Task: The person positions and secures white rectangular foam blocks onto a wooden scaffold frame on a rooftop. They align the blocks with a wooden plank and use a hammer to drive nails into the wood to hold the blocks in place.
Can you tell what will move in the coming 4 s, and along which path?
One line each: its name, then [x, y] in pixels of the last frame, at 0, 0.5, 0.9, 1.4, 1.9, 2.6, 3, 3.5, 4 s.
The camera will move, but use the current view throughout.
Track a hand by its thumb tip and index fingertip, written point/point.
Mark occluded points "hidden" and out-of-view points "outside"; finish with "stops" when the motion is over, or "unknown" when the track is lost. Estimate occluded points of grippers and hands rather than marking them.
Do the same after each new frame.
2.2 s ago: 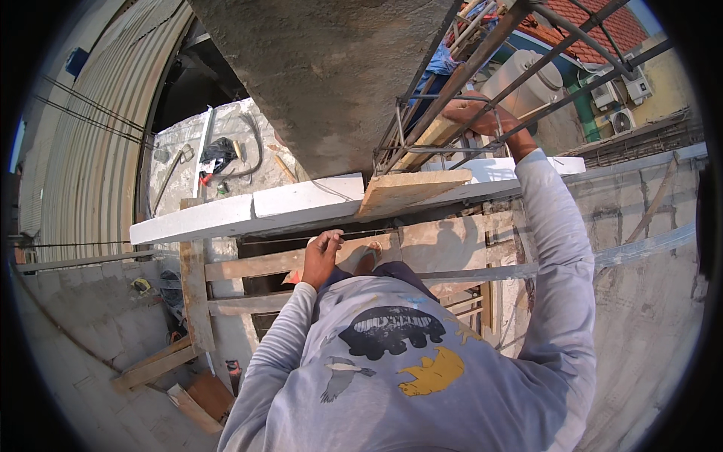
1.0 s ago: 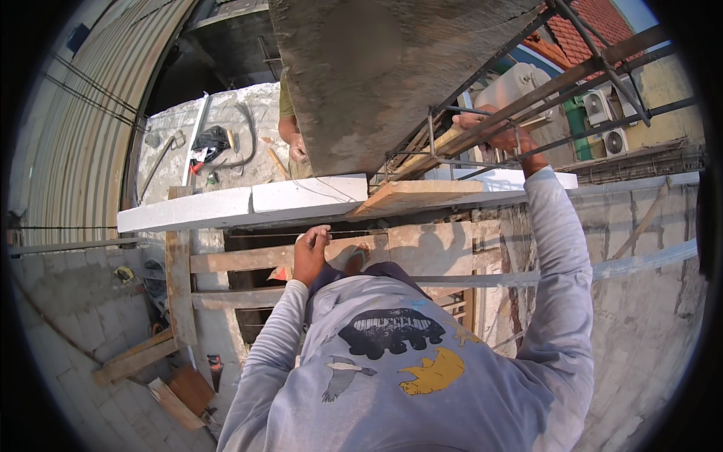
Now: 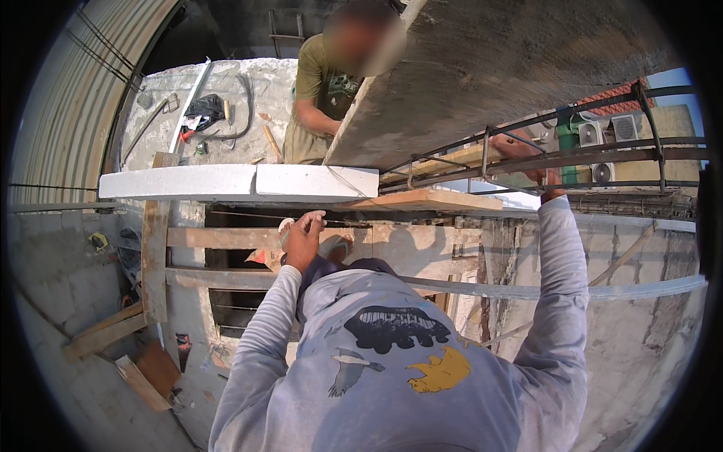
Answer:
left hand: [318, 216]/[323, 215] [304, 214]/[309, 214] [305, 217]/[310, 215] [301, 215]/[307, 215] [297, 217]/[303, 216] [296, 217]/[302, 216] stops
right hand: [488, 137]/[495, 151] [489, 139]/[497, 152] [500, 147]/[506, 150] [498, 145]/[505, 151] [496, 144]/[504, 153] [491, 141]/[500, 154] [496, 144]/[501, 150] stops

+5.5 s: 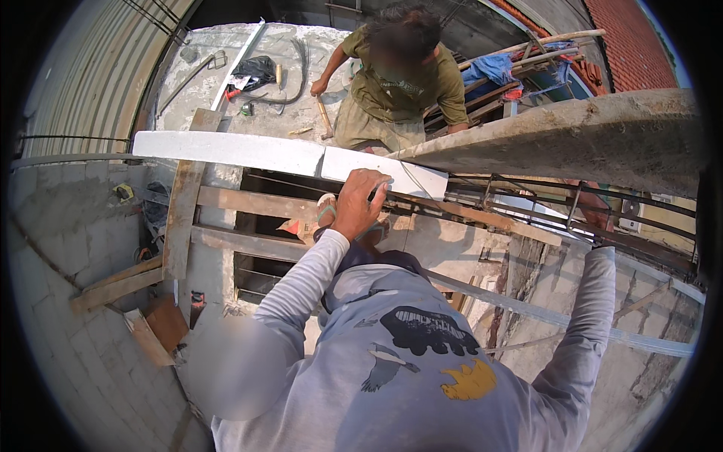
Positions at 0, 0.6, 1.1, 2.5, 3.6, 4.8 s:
left hand: [383, 188]/[386, 178] [359, 225]/[362, 216] [332, 232]/[335, 227] [396, 180]/[390, 159] [427, 222]/[431, 203] [375, 163]/[378, 156]
right hand: [573, 180]/[574, 179] [578, 197]/[577, 195] [580, 203]/[579, 201] [582, 188]/[581, 183] [572, 195]/[564, 199] [568, 192]/[560, 196]

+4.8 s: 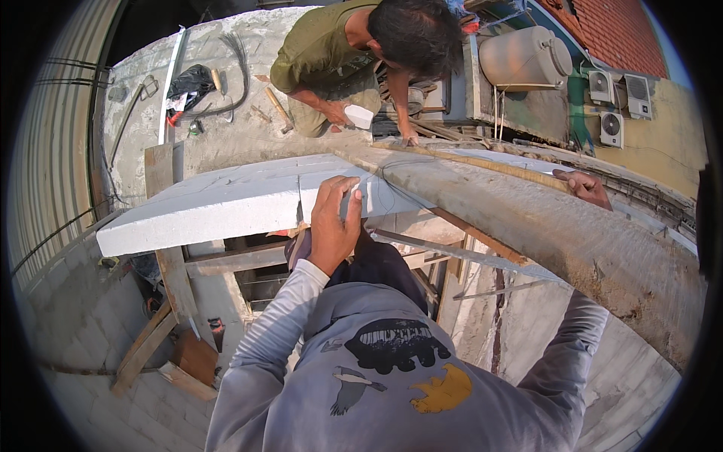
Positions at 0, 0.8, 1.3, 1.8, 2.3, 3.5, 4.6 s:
long narrow wooden batten: [497, 167] [496, 168] [498, 167] [497, 166] [498, 166] [497, 167] [534, 175]
left hand: [359, 196]/[360, 186] [378, 206]/[381, 190] [377, 206]/[380, 191] [376, 206]/[381, 190] [375, 206]/[381, 191] [376, 206]/[381, 190] [373, 189]/[375, 179]
right hand: [568, 179]/[558, 178] [568, 184]/[558, 179] [568, 184]/[558, 178] [569, 186]/[559, 180] [568, 187]/[559, 182] [566, 189]/[558, 180] [565, 163]/[561, 159]

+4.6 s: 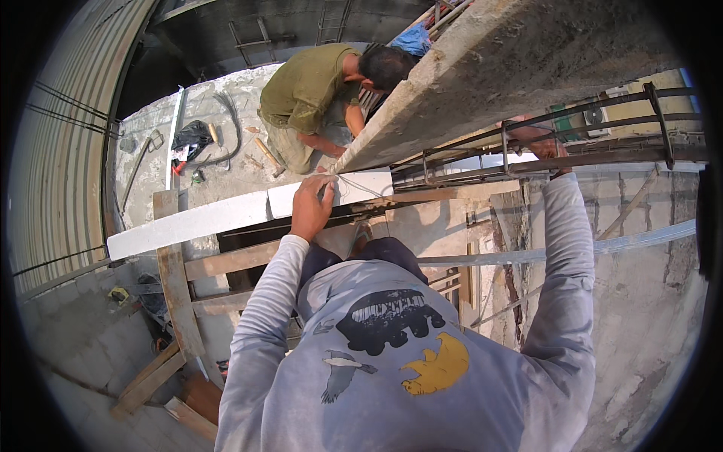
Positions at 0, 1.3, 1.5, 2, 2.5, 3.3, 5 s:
long narrow wooden batten: [480, 145] [485, 141] [485, 141] [492, 137] [491, 130] [482, 121] [481, 121]
left hand: [330, 186]/[332, 179] [488, 198]/[488, 159] [500, 199]/[480, 147] [510, 186]/[457, 155] [512, 184]/[467, 148] [502, 186]/[455, 155] unknown
right hand: [502, 121]/[502, 123] [493, 140]/[467, 116] [491, 144]/[474, 120] [495, 147]/[492, 126] [502, 147]/[489, 127] [511, 151]/[490, 137] [512, 155]/[490, 136]

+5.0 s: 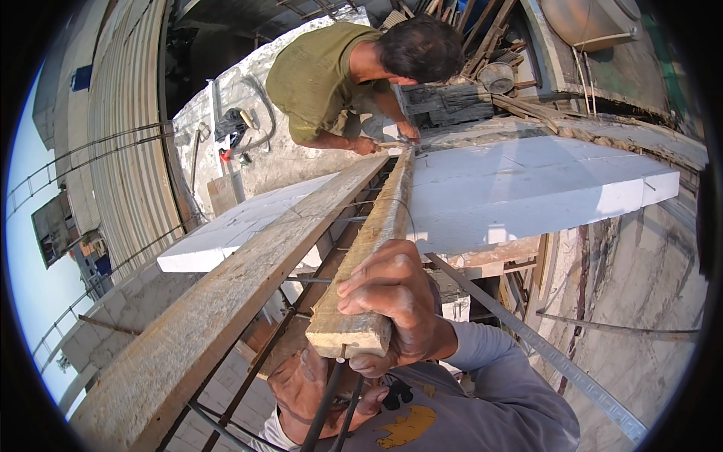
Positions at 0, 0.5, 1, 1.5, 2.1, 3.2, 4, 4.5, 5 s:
long narrow wooden batten: [377, 232] [391, 233] [404, 232] [413, 232] [411, 234] [391, 266] [371, 257] stops
right hand: [343, 378]/[351, 301] [336, 372]/[344, 301] [329, 368]/[340, 298] [327, 366]/[343, 292] [325, 369]/[338, 292] [327, 367]/[332, 290] [368, 283]/[370, 227] [364, 267]/[363, 219] [367, 273]/[364, 222]

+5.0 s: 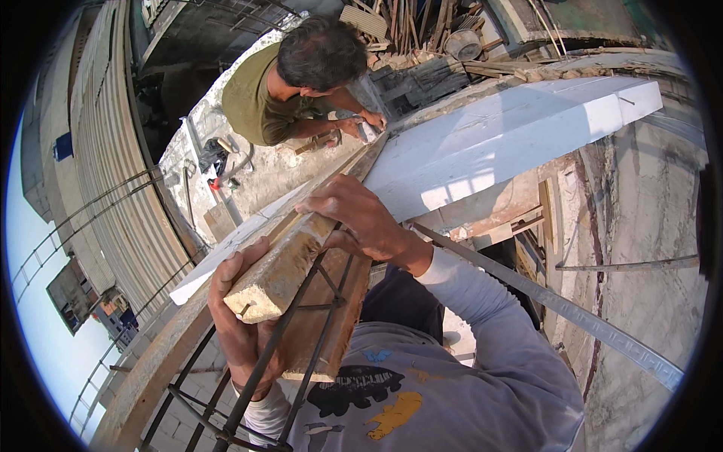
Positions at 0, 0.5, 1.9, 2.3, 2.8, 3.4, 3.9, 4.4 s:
left hand: [285, 312]/[233, 249] [275, 318]/[234, 247] [268, 315]/[270, 255] [269, 311]/[269, 256] [267, 314]/[275, 260] [267, 314]/[269, 260] [267, 320]/[271, 261] [268, 311]/[268, 258]
right hand: [319, 254]/[304, 207] [318, 254]/[306, 206] [328, 252]/[314, 203] [328, 244]/[314, 203] [325, 244]/[315, 206] [326, 251]/[315, 205] [323, 238]/[315, 205] [321, 240]/[314, 205]

